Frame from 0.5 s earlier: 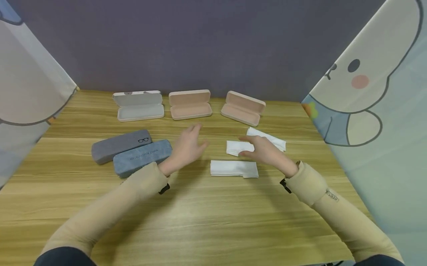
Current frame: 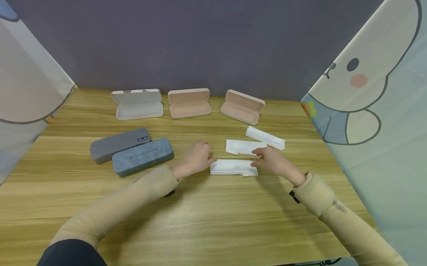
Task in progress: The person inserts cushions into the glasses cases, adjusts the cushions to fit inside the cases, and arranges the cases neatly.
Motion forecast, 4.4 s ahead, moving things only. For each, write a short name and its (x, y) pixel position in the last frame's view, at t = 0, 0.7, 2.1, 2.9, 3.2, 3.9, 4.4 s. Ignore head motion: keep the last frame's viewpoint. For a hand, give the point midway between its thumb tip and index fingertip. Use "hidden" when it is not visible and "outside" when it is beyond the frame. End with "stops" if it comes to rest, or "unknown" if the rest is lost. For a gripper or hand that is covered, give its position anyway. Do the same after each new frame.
folded white tissue cushion: (234, 168) (233, 167) (232, 167) (227, 157) (223, 150) (211, 124) (203, 107)
left hand: (213, 158) (210, 167) (211, 168) (204, 158) (199, 151) (185, 122) (178, 104)
right hand: (252, 160) (256, 172) (252, 168) (250, 155) (246, 149) (237, 122) (229, 105)

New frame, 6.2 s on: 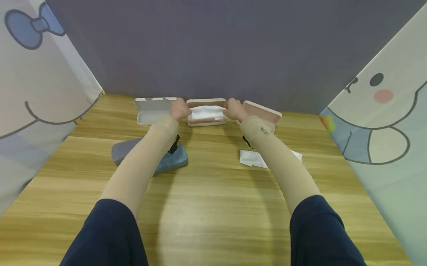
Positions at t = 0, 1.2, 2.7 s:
left hand: (185, 110) (187, 113) (186, 100)
right hand: (227, 110) (223, 114) (224, 99)

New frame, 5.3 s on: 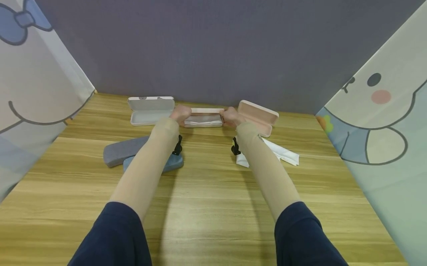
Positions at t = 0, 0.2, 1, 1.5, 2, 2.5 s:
pale pink glasses case with lettering: (204, 117) (204, 117) (203, 118) (204, 119) (206, 124) (210, 132)
left hand: (185, 113) (185, 119) (182, 116) (180, 121) (182, 128) (185, 136)
right hand: (220, 113) (220, 113) (218, 116) (220, 119) (222, 127) (227, 133)

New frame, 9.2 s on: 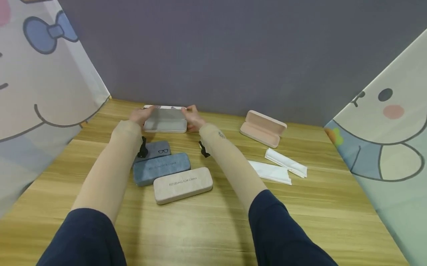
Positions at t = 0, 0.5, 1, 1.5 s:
white patterned glasses case: (165, 119) (183, 123) (203, 129) (217, 134)
left hand: (145, 106) (165, 111) (189, 115) (204, 120)
right hand: (182, 106) (199, 113) (220, 123) (235, 128)

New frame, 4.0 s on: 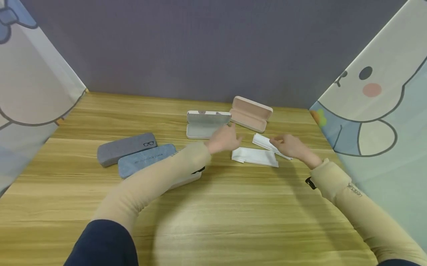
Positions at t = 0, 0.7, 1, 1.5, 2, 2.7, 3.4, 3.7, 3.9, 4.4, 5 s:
folded white tissue cushion: (255, 157) (256, 156) (256, 156) (255, 157) (255, 159) (238, 136) (217, 125) (212, 126) (211, 127) (209, 130) (209, 131)
left hand: (238, 129) (234, 155) (234, 153) (237, 156) (237, 154) (219, 133) (192, 123) (186, 124) (187, 126) stops
right hand: (273, 140) (277, 162) (275, 163) (274, 161) (275, 160) (264, 136) (239, 126) (233, 128) (231, 129) (229, 130) (228, 130)

